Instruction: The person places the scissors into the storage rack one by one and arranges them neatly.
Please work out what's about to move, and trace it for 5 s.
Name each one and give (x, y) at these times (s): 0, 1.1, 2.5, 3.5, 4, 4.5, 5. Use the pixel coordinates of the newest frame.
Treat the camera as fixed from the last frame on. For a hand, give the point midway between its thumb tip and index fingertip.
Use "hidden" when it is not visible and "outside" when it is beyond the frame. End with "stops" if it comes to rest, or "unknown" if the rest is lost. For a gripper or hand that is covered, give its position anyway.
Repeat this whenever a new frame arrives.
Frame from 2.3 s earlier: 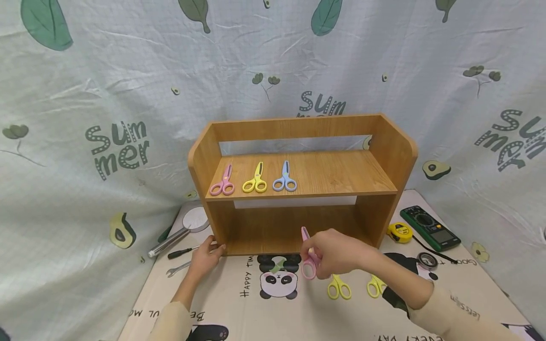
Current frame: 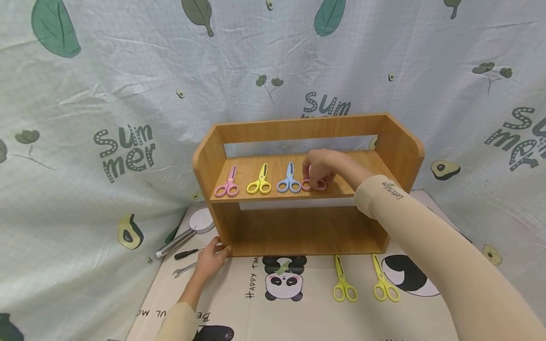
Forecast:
yellow scissors: (343, 282) (343, 282) (344, 281) (343, 281) (343, 281) (345, 282) (344, 271)
right hand: (310, 185) (307, 181) (337, 293) (337, 292) (337, 292) (340, 293) (340, 286)

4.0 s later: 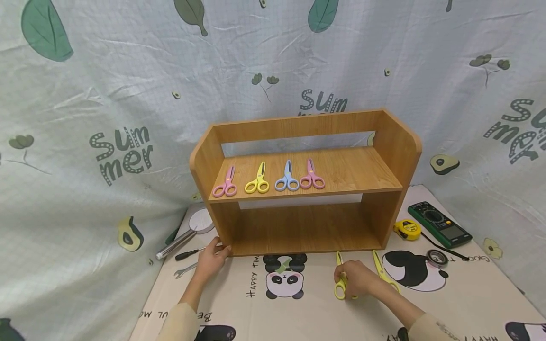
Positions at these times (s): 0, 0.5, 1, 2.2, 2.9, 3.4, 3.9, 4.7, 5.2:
yellow scissors: (343, 278) (344, 280) (344, 269) (342, 172) stops
right hand: (337, 290) (341, 291) (339, 284) (335, 184) (331, 175) (330, 179) (332, 179) (341, 187) (354, 267)

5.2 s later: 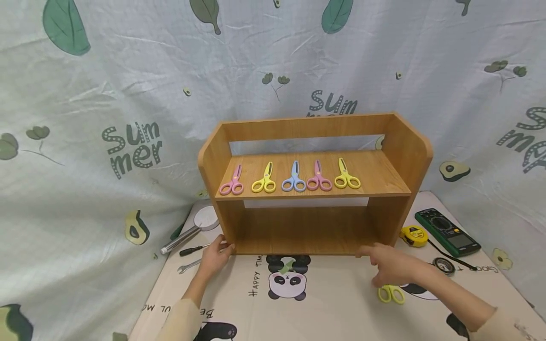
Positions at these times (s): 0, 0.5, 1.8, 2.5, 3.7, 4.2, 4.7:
yellow scissors: (388, 283) (388, 282) (389, 284) (381, 271) (385, 184) (372, 173) (376, 171)
right hand: (359, 271) (380, 296) (380, 295) (376, 284) (378, 198) (366, 181) (370, 179)

